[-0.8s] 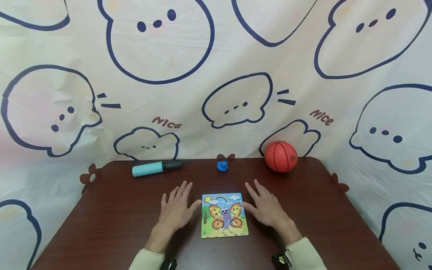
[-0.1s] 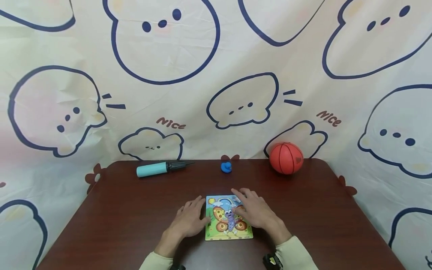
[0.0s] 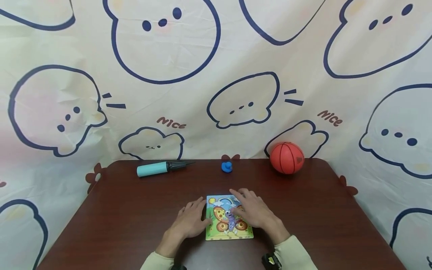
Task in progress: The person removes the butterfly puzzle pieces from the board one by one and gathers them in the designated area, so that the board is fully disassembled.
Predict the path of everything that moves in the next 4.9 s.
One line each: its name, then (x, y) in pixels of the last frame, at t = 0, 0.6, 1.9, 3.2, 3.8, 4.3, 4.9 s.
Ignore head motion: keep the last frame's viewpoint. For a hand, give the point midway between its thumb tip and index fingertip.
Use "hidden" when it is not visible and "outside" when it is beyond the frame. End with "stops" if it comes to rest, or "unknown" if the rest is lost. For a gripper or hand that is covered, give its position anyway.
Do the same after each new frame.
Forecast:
puzzle piece with yellow sun: (215, 203) (215, 203) (214, 202) (215, 201) (216, 201) (226, 202) (245, 201)
right hand: (226, 201) (214, 205) (209, 205) (210, 204) (212, 203) (222, 204) (240, 204)

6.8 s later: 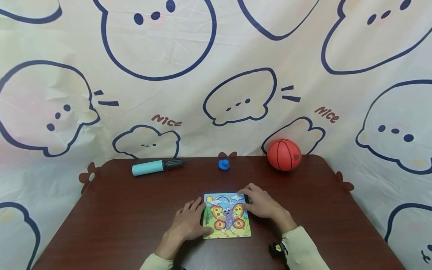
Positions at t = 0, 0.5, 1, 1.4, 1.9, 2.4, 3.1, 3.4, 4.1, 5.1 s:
right hand: (235, 200) (227, 202) (222, 202) (220, 203) (220, 203) (220, 202) (220, 202) (221, 201) (221, 198) (222, 198)

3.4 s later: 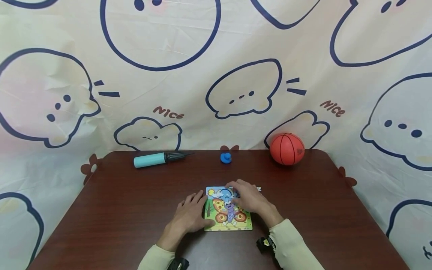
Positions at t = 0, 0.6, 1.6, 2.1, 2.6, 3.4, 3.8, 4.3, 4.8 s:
puzzle piece with rainbow: (227, 194) (226, 194) (226, 194) (225, 193) (226, 193) (228, 190) (238, 190) (254, 190) (265, 190)
right hand: (223, 195) (223, 192) (224, 192) (223, 191) (224, 192) (227, 188) (237, 187) (252, 187) (263, 186)

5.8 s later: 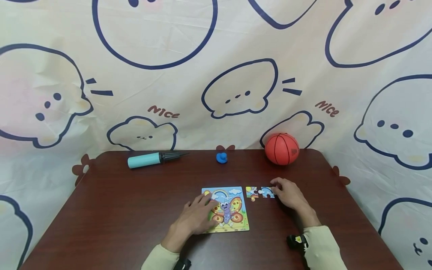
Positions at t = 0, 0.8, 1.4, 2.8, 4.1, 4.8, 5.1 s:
puzzle piece with white cloud: (236, 194) (236, 194) (236, 194) (235, 194) (237, 193) (248, 193) (254, 191)
right hand: (267, 186) (249, 190) (235, 195) (232, 197) (232, 195) (245, 193) (252, 192)

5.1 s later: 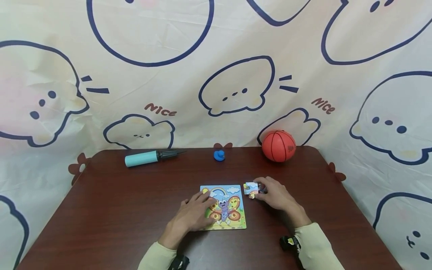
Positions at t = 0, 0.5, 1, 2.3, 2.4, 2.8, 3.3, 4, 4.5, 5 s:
puzzle piece with white cloud: (252, 188) (265, 189) (275, 190) (281, 190) stops
right hand: (250, 189) (264, 190) (274, 191) (275, 187) (272, 187) (261, 190) (250, 194) (228, 200) (218, 205) (210, 207)

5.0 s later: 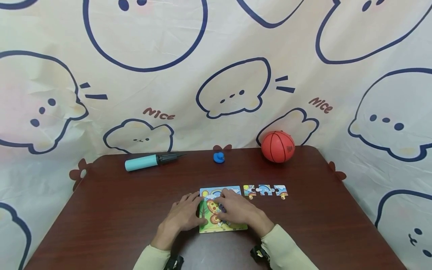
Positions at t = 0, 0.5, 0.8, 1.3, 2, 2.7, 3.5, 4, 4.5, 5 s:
green puzzle piece with butterfly wing: (209, 207) (209, 207) (209, 207) (209, 206) (212, 203) (226, 201) (248, 201) (251, 204) stops
right hand: (210, 209) (208, 209) (208, 208) (208, 207) (212, 200) (225, 199) (247, 198) (249, 201) (250, 202) (244, 202)

